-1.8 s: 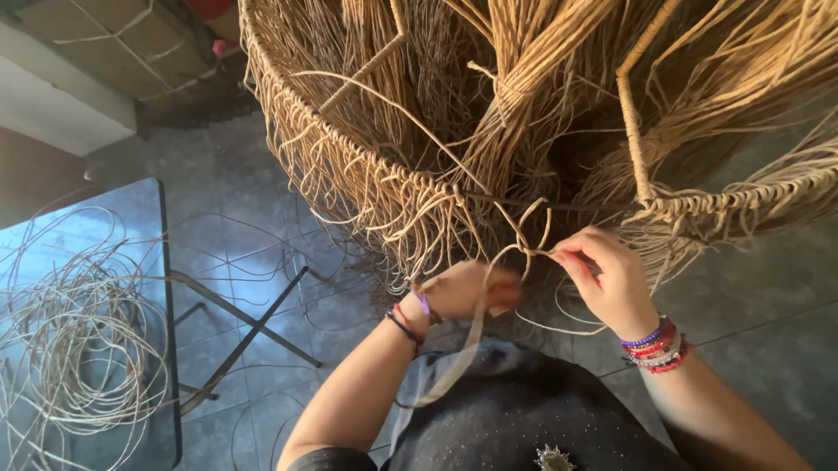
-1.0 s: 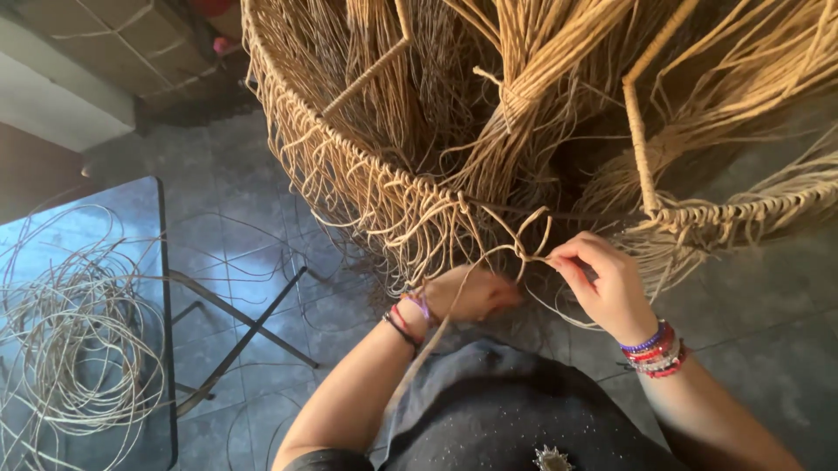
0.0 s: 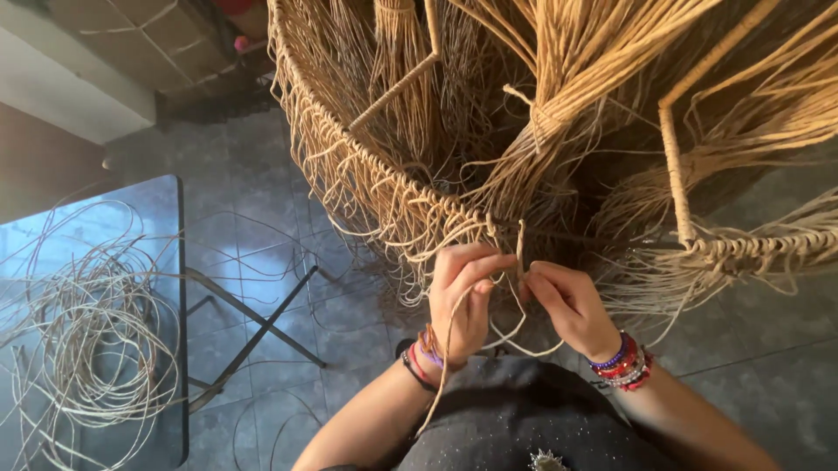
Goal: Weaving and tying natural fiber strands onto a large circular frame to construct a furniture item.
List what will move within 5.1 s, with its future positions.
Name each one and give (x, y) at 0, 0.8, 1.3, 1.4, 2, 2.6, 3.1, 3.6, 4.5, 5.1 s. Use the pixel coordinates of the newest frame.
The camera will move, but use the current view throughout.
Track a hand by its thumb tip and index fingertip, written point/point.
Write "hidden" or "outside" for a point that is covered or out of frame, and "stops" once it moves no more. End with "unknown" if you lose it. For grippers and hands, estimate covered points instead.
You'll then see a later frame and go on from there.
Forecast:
tan fiber strand: (519, 272) (519, 265) (529, 263) (530, 264) (526, 261) (522, 237) (532, 234) (518, 243) (486, 247) hidden
left hand: (487, 284)/(506, 257) (486, 245)/(475, 243) (490, 247)/(492, 242) (501, 247)/(494, 240) (513, 289)/(503, 256) (479, 152)/(485, 207) (464, 133)/(477, 185) (470, 270)/(487, 311) (480, 275)/(477, 276) (295, 291)/(313, 282)
right hand: (528, 274)/(524, 303) (506, 267)/(505, 256) (506, 260)/(505, 255) (509, 258)/(506, 254) (519, 281)/(528, 257) (541, 273)/(556, 316) (544, 295)/(560, 327) (528, 312)/(527, 280) (544, 237)/(546, 229) (340, 342)/(313, 315)

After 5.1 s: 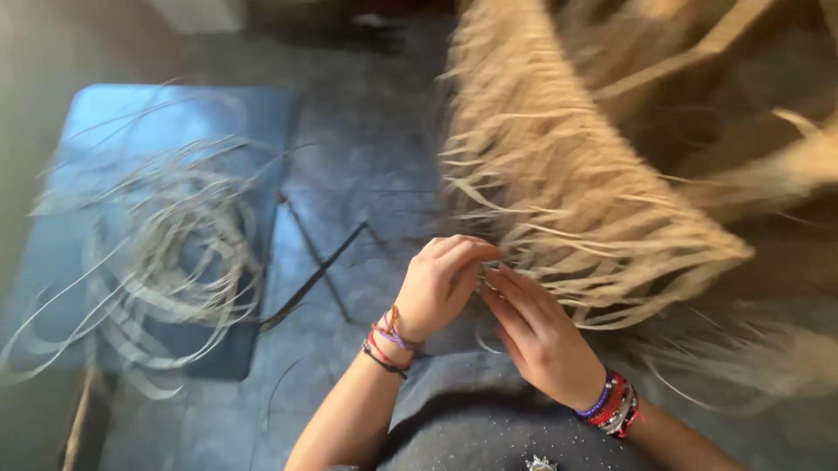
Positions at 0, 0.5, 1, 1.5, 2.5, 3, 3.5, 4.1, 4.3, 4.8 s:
tan fiber strand: hidden hidden hidden (169, 193) (144, 175) (147, 174) (133, 160) (146, 153) (142, 157) (135, 150)
left hand: (475, 259)/(499, 256) (229, 283)/(242, 274) (181, 256)/(183, 243) (177, 221)/(205, 216) (202, 180)/(224, 189) (94, 204)/(109, 187) (82, 188)/(92, 180) (126, 153)/(139, 148) (65, 201)/(71, 187) (131, 153)/(137, 148)
right hand: (496, 324)/(482, 288) (274, 291)/(246, 264) (254, 234)/(227, 221) (172, 195)/(164, 192) (157, 153)/(158, 178) (188, 141)/(195, 159) (170, 123)/(181, 143) (175, 149)/(177, 153) (203, 116)/(212, 124) (136, 158)/(142, 172)

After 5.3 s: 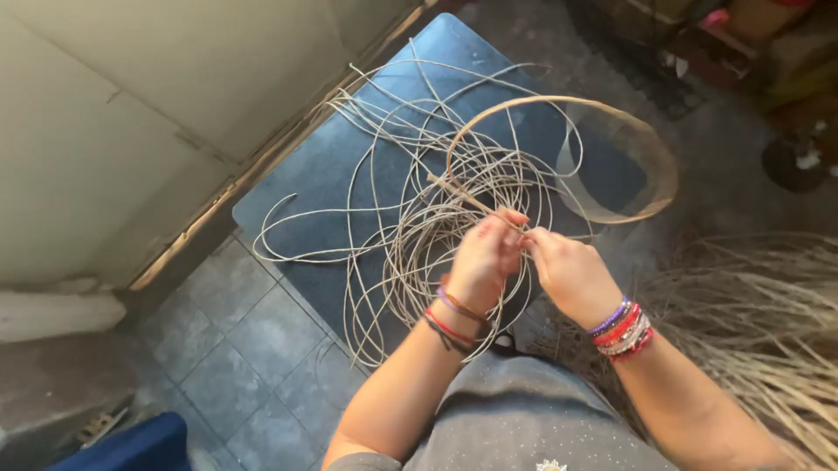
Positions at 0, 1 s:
tan fiber strand: (521, 230) (602, 356)
left hand: (502, 211)/(520, 217) (583, 322)/(588, 341)
right hand: (540, 249)/(532, 244) (644, 423)/(616, 408)

